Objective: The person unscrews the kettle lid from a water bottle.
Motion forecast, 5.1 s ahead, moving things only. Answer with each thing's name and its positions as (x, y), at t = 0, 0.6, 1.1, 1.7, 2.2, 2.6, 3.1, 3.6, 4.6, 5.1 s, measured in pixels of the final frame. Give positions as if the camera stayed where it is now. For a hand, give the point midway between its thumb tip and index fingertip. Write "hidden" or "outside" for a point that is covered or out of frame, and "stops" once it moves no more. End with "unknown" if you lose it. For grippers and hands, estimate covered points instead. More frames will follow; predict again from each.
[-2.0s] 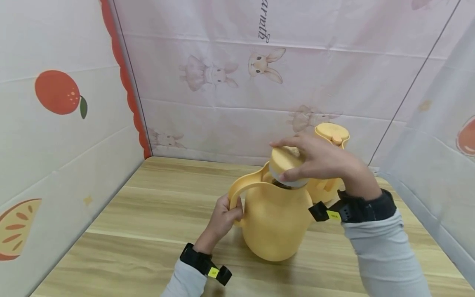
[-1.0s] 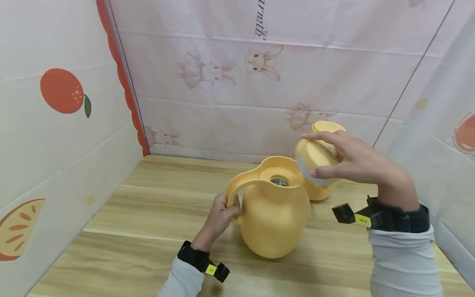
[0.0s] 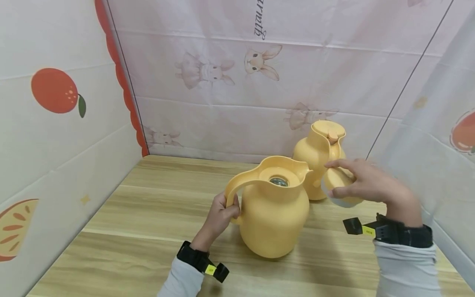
yellow and white kettle lid: (341, 187) (334, 204) (329, 209) (328, 212) (327, 210) (327, 211) (329, 213) (330, 220) (327, 234) (325, 238)
right hand: (324, 180) (316, 197) (313, 201) (322, 204) (325, 210) (327, 211) (328, 211) (330, 219) (330, 235) (329, 239)

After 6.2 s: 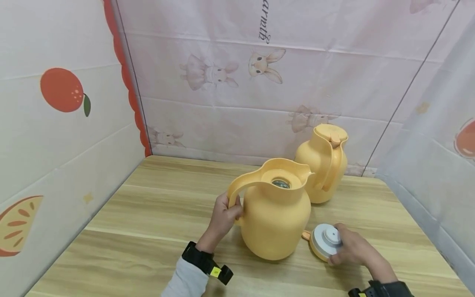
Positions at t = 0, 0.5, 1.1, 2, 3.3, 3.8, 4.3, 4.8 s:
yellow thermos kettle: (275, 211) (274, 212) (273, 212) (263, 207) (246, 189) (242, 179) (241, 171) (241, 163)
yellow and white kettle lid: (326, 242) (326, 241) (317, 238) (305, 228) (286, 208) (281, 201) (278, 196) (275, 190)
left hand: (236, 209) (235, 207) (232, 200) (225, 196) (209, 184) (209, 178) (211, 173) (216, 168)
right hand: (327, 244) (327, 243) (319, 240) (305, 230) (285, 212) (283, 206) (280, 204) (278, 197)

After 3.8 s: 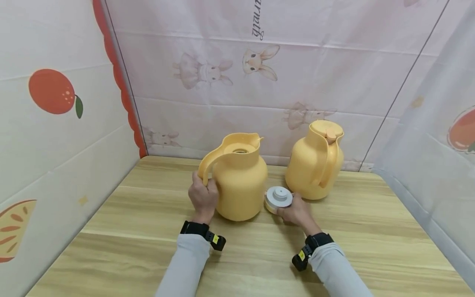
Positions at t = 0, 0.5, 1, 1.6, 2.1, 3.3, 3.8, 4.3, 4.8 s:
yellow thermos kettle: (238, 178) (236, 170) (237, 162) stops
yellow and white kettle lid: (278, 199) (275, 195) (271, 188) stops
left hand: (205, 178) (206, 173) (211, 167) (214, 162) (214, 162) (217, 174) (220, 189) (235, 203) (246, 207)
right hand: (280, 204) (277, 202) (275, 196) (273, 194) (273, 195) (269, 200) (269, 203) (276, 201) (288, 199)

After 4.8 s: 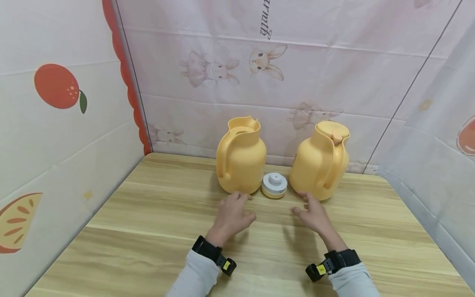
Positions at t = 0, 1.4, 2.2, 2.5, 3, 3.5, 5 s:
yellow thermos kettle: (319, 163) (319, 163) (319, 163) (319, 163) (319, 163) (321, 168) (319, 184)
yellow kettle lid with orange tab: (333, 130) (333, 130) (333, 130) (333, 130) (333, 130) (335, 135) (333, 148)
left hand: (250, 206) (271, 209) (275, 208) (276, 208) (276, 209) (276, 215) (269, 224)
right hand: (292, 199) (331, 184) (321, 169) (322, 168) (325, 169) (332, 172) (347, 198)

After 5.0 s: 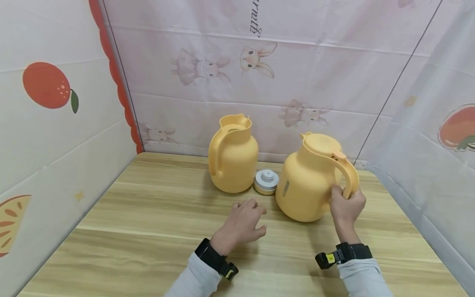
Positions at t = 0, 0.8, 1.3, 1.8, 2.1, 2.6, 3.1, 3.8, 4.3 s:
yellow thermos kettle: (310, 180) (303, 188) (293, 192) (285, 196) (280, 198) (271, 200) stops
yellow kettle lid with orange tab: (322, 144) (313, 152) (302, 155) (293, 158) (287, 159) (278, 161) stops
left hand: (262, 220) (251, 223) (242, 222) (231, 219) (226, 217) (218, 217) (217, 217) (223, 212) (232, 205)
right hand: (336, 192) (333, 200) (325, 204) (318, 205) (314, 206) (307, 207) (304, 204) stops

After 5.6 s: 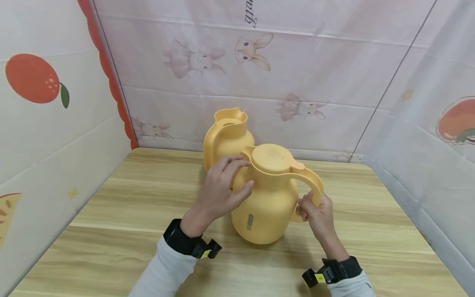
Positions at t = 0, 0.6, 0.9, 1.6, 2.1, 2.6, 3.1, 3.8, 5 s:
left hand: (247, 174) (265, 164) (274, 164) (280, 164) (281, 161) (283, 162) (284, 162) (284, 160) (283, 153)

